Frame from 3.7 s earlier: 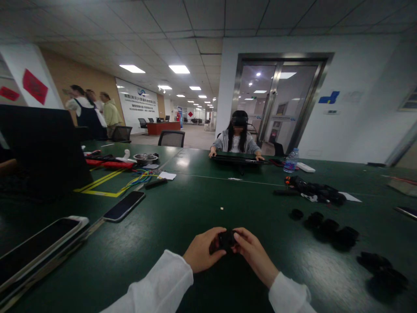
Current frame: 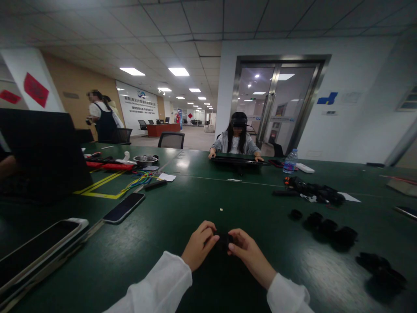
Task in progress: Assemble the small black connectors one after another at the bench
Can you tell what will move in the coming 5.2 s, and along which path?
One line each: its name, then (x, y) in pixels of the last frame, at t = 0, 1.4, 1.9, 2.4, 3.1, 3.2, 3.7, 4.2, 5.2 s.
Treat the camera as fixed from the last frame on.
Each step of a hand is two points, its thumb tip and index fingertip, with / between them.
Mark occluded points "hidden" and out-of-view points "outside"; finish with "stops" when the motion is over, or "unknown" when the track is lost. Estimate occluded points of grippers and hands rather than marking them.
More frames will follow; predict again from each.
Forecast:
left hand: (217, 236)/(215, 242) (220, 246)/(222, 227) (216, 233)/(216, 244) (218, 244)/(219, 231) (219, 246)/(222, 227) (221, 247)/(221, 230) (220, 237)/(219, 249) (224, 255)/(220, 237) (221, 246)/(219, 232)
right hand: (231, 244)/(229, 236) (234, 236)/(232, 234) (228, 248)/(227, 238) (235, 236)/(231, 234) (237, 234)/(232, 231) (235, 235)/(231, 231) (228, 246)/(227, 237) (231, 240)/(231, 235) (232, 240)/(229, 234)

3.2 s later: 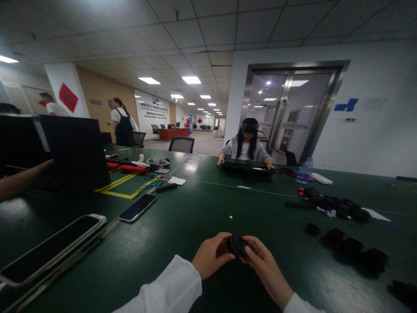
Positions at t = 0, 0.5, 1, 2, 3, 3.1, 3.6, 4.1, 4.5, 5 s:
left hand: (231, 256)/(231, 238) (231, 245)/(230, 258) (235, 265)/(231, 246) (232, 256)/(230, 240) (231, 250)/(226, 257) (232, 257)/(227, 253) (231, 252)/(231, 239) (230, 260)/(232, 239) (231, 250)/(227, 256) (231, 258)/(227, 248)
right hand: (248, 246)/(242, 241) (239, 256)/(239, 246) (243, 251)/(243, 245) (244, 250)/(241, 244) (242, 254)/(238, 247) (243, 252)/(239, 245) (244, 253)/(241, 244) (245, 252)/(241, 242) (242, 258)/(239, 245) (245, 252)/(240, 242)

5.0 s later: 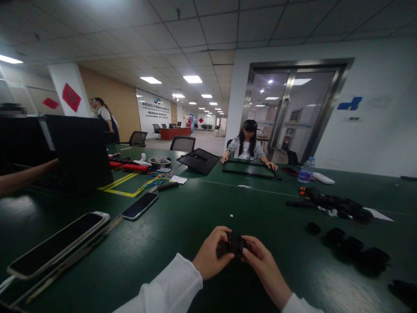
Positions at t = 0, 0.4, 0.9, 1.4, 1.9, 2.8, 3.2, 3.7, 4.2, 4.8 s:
left hand: (231, 255)/(227, 245) (231, 247)/(229, 235) (229, 254)/(232, 233) (228, 242)/(225, 253) (229, 252)/(232, 236) (234, 254)/(230, 243) (227, 241)/(226, 252) (229, 254)/(234, 235) (231, 256)/(233, 233) (233, 249)/(231, 238)

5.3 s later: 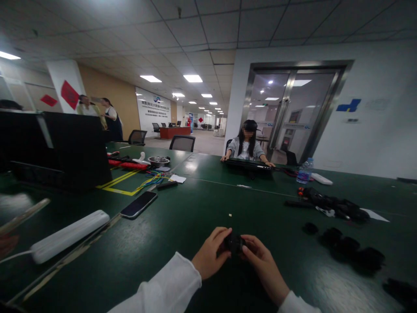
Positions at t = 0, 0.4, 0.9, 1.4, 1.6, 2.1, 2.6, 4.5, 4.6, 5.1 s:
small black connector: (235, 243) (233, 246) (234, 244) (233, 244) (234, 243) (233, 245) (233, 249) (328, 245) (328, 246) (328, 250)
left hand: (228, 254)/(233, 231) (229, 247)/(231, 232) (231, 252)/(228, 238) (229, 249)/(224, 248) (228, 252)/(229, 237) (230, 253)/(231, 233) (230, 246)/(224, 249) (176, 201)/(185, 209) (172, 201)/(181, 208) (186, 204)/(189, 208)
right hand: (244, 246)/(240, 239) (242, 247)/(237, 241) (244, 245)/(239, 240) (244, 246)/(239, 240) (245, 244)/(240, 239) (244, 244)/(238, 241) (242, 248)/(237, 244) (321, 238)/(324, 233) unknown

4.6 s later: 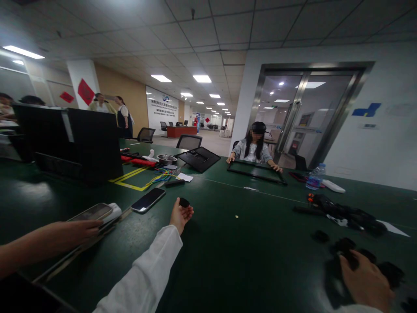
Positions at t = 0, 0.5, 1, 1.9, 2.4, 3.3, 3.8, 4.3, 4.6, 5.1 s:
small black connector: (342, 256) (344, 261) (347, 267) stops
small black cap: (184, 203) (195, 204) (222, 233) (219, 236) (218, 236) (218, 236) (218, 237) (218, 237) (219, 239) (228, 242)
small black connector: outside outside outside outside outside outside (386, 295) (357, 286) (281, 253) (248, 246)
left hand: (180, 199)/(190, 206) (194, 202)/(197, 206) (230, 244)/(231, 229) (227, 241)/(230, 234) (226, 241)/(229, 234) (226, 241)/(229, 235) (226, 241)/(229, 235) (227, 241)/(230, 235) (229, 248)/(232, 235) (234, 250)/(241, 238)

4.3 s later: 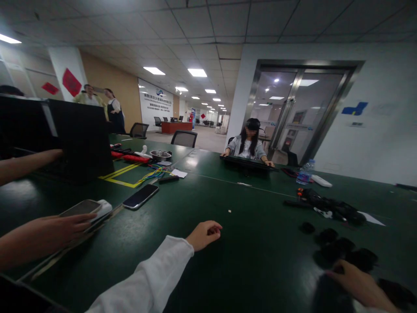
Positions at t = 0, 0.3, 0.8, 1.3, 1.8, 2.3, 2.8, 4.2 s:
small black cap: (211, 231) (212, 234) (221, 236) hidden hidden hidden hidden hidden
small black connector: (337, 271) (267, 244) (235, 238) (232, 235) (230, 237) (233, 234) (230, 238) (230, 239)
left hand: (220, 235)/(223, 230) (222, 241)/(225, 229) (227, 243)/(233, 231) (224, 241)/(230, 227) (226, 233)/(227, 225) (226, 239)/(228, 227) (226, 230)/(224, 240) (229, 235)/(226, 240)
right hand: (317, 265)/(322, 267) (261, 240)/(260, 235) (232, 236)/(231, 227) (237, 236)/(235, 229) (238, 240)/(235, 228) (240, 236)/(236, 228) (237, 240)/(233, 231) (234, 243)/(231, 231)

